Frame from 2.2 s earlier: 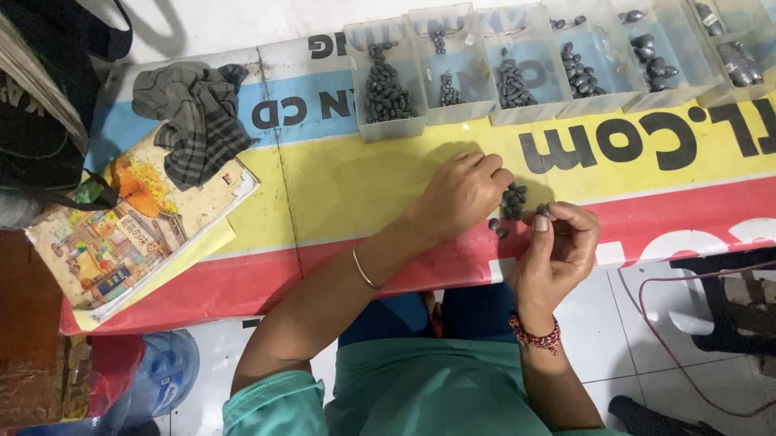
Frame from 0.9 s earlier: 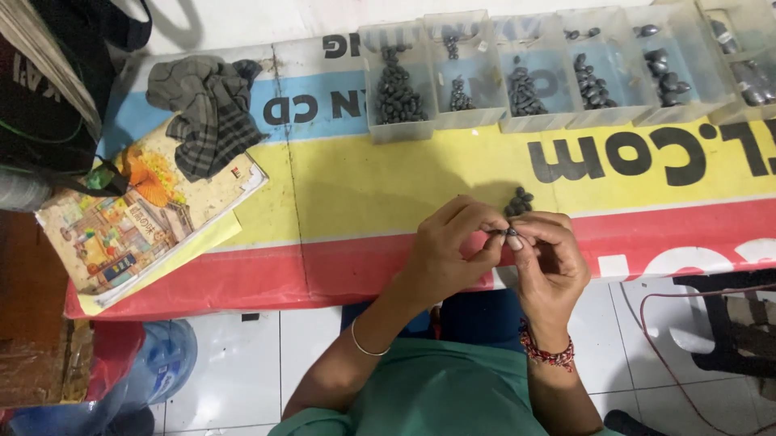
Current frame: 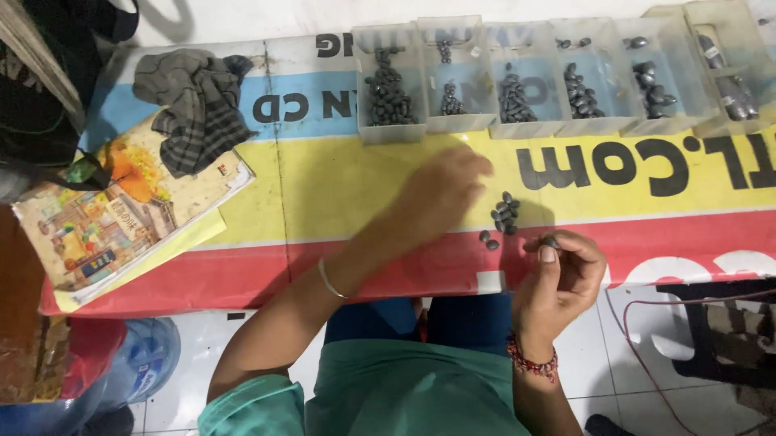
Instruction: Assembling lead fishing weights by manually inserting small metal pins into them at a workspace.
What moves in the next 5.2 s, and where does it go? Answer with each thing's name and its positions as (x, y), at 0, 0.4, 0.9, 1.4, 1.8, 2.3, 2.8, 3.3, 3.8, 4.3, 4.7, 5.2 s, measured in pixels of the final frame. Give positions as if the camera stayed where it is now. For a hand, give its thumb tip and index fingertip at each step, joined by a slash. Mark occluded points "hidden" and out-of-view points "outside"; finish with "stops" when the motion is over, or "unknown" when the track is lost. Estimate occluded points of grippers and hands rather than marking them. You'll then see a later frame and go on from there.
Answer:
metal pin tool with dark oval lead grip: (548, 242) (543, 240) (496, 246) (493, 249) (491, 252) (488, 257) (494, 261) (554, 253) (549, 246) (487, 248) (488, 255) (526, 250)
small oval lead weight: hidden hidden (488, 243) (481, 247) (476, 250) (475, 256) (483, 261) hidden hidden hidden hidden hidden
small oval lead weight: hidden hidden hidden hidden hidden hidden hidden hidden (504, 207) (477, 247) (476, 255) hidden
left hand: (485, 186)/(493, 175) (490, 199)/(494, 200) (488, 247)/(490, 236) (487, 250)/(489, 238) (481, 260)/(482, 248) (480, 263)/(482, 252) (493, 267)/(492, 252) (453, 152)/(463, 133) (499, 211)/(499, 205) (478, 252)/(476, 244) (477, 257)/(481, 249) (403, 119)/(403, 102)
right hand: (549, 245)/(560, 242) (544, 243)/(549, 237) (496, 248)/(500, 239) (495, 248)/(497, 241) (492, 257)/(495, 250) (489, 264)/(494, 256) (497, 264)/(503, 259) (555, 257)/(565, 252) (547, 247)/(557, 244) (485, 252)/(491, 243) (487, 258)/(493, 250) (528, 251)/(540, 251)

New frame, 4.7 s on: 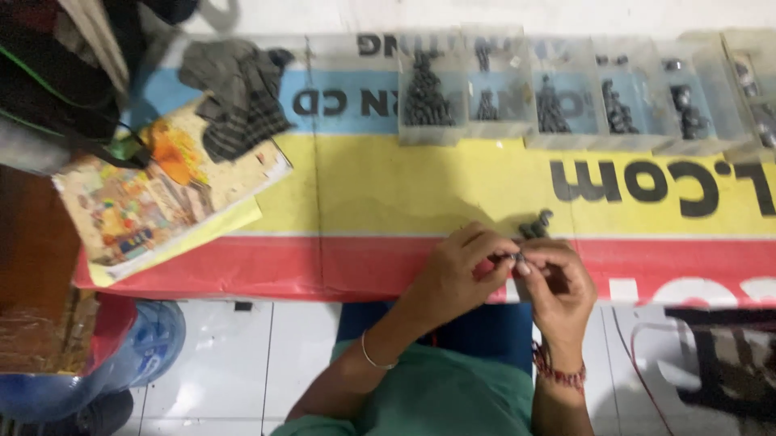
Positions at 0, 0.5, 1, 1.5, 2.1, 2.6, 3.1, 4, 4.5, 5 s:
metal pin tool with dark oval lead grip: (519, 258) (558, 255) (576, 255) (524, 244) (513, 254) (512, 260) (557, 262) (535, 254) (534, 254) (523, 253)
small oval lead weight: hidden hidden hidden (514, 241) (506, 251) (503, 256) hidden hidden hidden hidden
left hand: (510, 259)/(515, 251) (442, 119)/(445, 102) (547, 214)/(545, 216) (513, 247)/(516, 232) (506, 253)/(512, 246) (506, 261)/(511, 246) (458, 132)/(460, 109) (529, 250)/(537, 242) (525, 255)/(537, 241) (517, 257)/(518, 249)
right hand: (518, 261)/(524, 253) (562, 256)/(573, 258) (576, 257)/(590, 255) (525, 246)/(535, 238) (512, 256)/(517, 248) (510, 264)/(513, 256) (560, 261)/(568, 265) (536, 255)/(544, 247) (535, 256)/(541, 247) (529, 257)/(529, 249)

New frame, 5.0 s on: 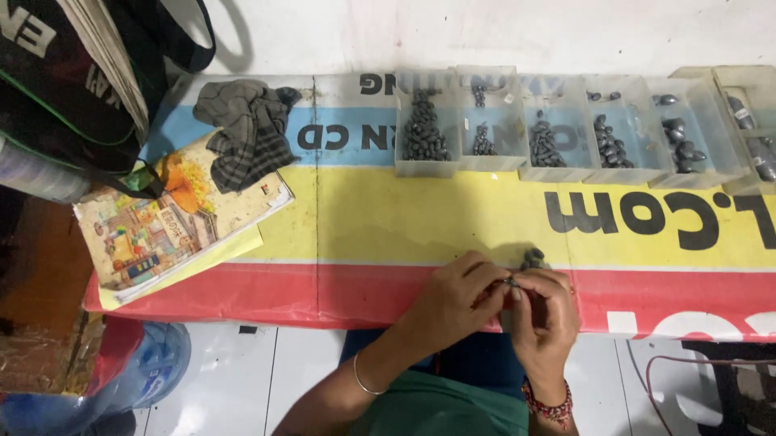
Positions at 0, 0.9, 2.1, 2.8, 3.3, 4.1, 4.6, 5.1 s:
metal pin tool with dark oval lead grip: (513, 282) (576, 291) (497, 263) (570, 267) (529, 275) (508, 268) (523, 271) (575, 275)
small oval lead weight: hidden hidden hidden hidden (508, 267) (498, 266) (488, 251) hidden
left hand: (505, 287)/(506, 279) (531, 243)/(529, 250) (487, 270)/(492, 255) (510, 254)/(519, 237) (510, 273)/(510, 258) (497, 271)/(499, 258) (488, 257)/(489, 250) (528, 273)/(520, 262)
right hand: (519, 286)/(519, 278) (575, 294)/(587, 297) (499, 266)/(506, 259) (573, 269)/(580, 267) (530, 276)/(536, 272) (511, 273)/(518, 265) (525, 271)/(529, 270) (577, 278)/(588, 279)

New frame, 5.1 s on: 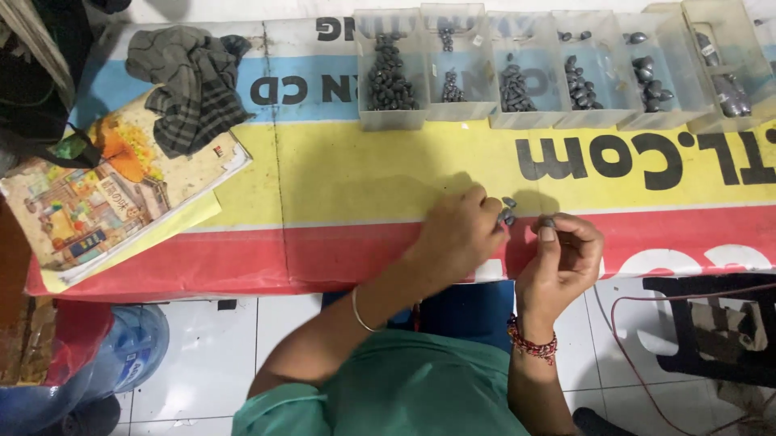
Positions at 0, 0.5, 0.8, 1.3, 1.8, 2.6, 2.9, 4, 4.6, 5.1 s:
metal pin tool with dark oval lead grip: (546, 223) (500, 225) (479, 225) (480, 225) (479, 222) (547, 211) (519, 212) (557, 227) (523, 217) (480, 156)
small oval lead weight: hidden hidden hidden hidden hidden hidden hidden hidden (459, 177) (441, 177)
left hand: (500, 226)/(492, 215) (480, 227)/(479, 214) (472, 224)/(467, 195) (469, 223)/(472, 212) (469, 226)/(469, 214) (504, 197)/(509, 201) (486, 210)/(488, 201) (483, 165)/(490, 145) (461, 188)/(461, 172) (447, 185)/(438, 168)
right hand: (547, 225)/(558, 226) (502, 227)/(507, 223) (479, 227)/(485, 221) (481, 228)/(487, 221) (478, 226)/(483, 221) (547, 213)/(555, 213) (520, 216)/(525, 213) (561, 229)/(569, 230) (524, 219)/(532, 221) (478, 160)/(476, 152)

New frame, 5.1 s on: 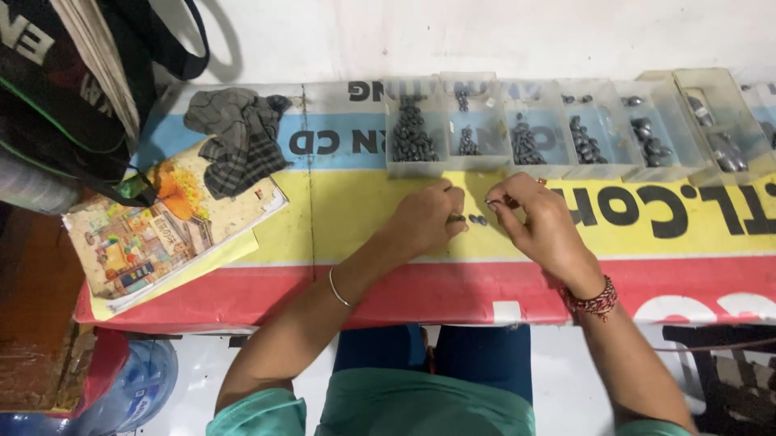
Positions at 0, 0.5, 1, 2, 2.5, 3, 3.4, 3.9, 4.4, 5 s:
metal pin tool with dark oval lead grip: (495, 201) (473, 202) (476, 201) (477, 201) (497, 186) (495, 188) (485, 198) stops
small oval lead weight: (457, 219) (463, 203) (470, 200) (469, 200) hidden hidden hidden hidden hidden hidden
small oval lead weight: (473, 219) (473, 219) (473, 219) (473, 219) (473, 219) (473, 202) (476, 200) (470, 204) (472, 197) (474, 199)
left hand: (463, 227)/(454, 211) (464, 212)/(461, 200) (467, 206)/(474, 189) (466, 205)/(478, 188) (445, 157)/(452, 137) (468, 209)/(472, 199) (472, 204)/(473, 198) (467, 207)/(466, 203) (469, 204)/(469, 195) (472, 203)/(475, 194)
right hand: (492, 204)/(491, 198) (474, 206)/(470, 196) (478, 203)/(475, 195) (479, 203)/(477, 197) (499, 186)/(499, 180) (495, 192)/(496, 185) (487, 199)/(486, 191) stops

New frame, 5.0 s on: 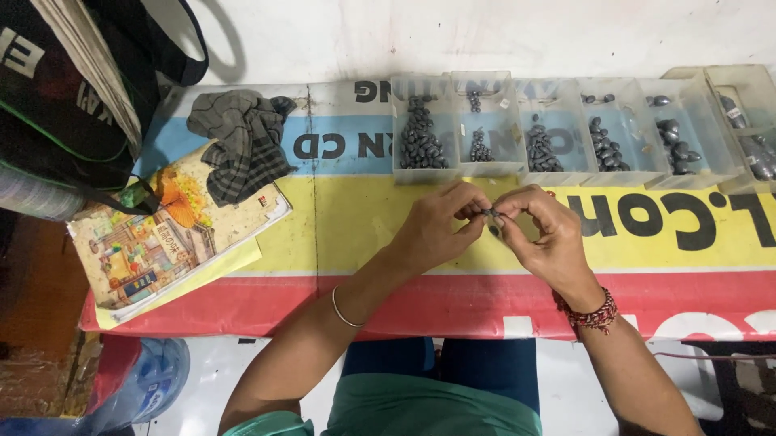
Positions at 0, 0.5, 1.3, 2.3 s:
metal pin tool with dark oval lead grip: (493, 214) (493, 212) (513, 200) (508, 201)
small oval lead weight: (495, 231) (495, 231) (495, 202) hidden
left hand: (482, 215)/(485, 206) (460, 174)/(465, 169) (499, 205)/(500, 193) (462, 179)/(461, 173)
right hand: (494, 215)/(497, 211) (494, 214)/(494, 210) (512, 202)/(514, 196) (506, 202)/(507, 197)

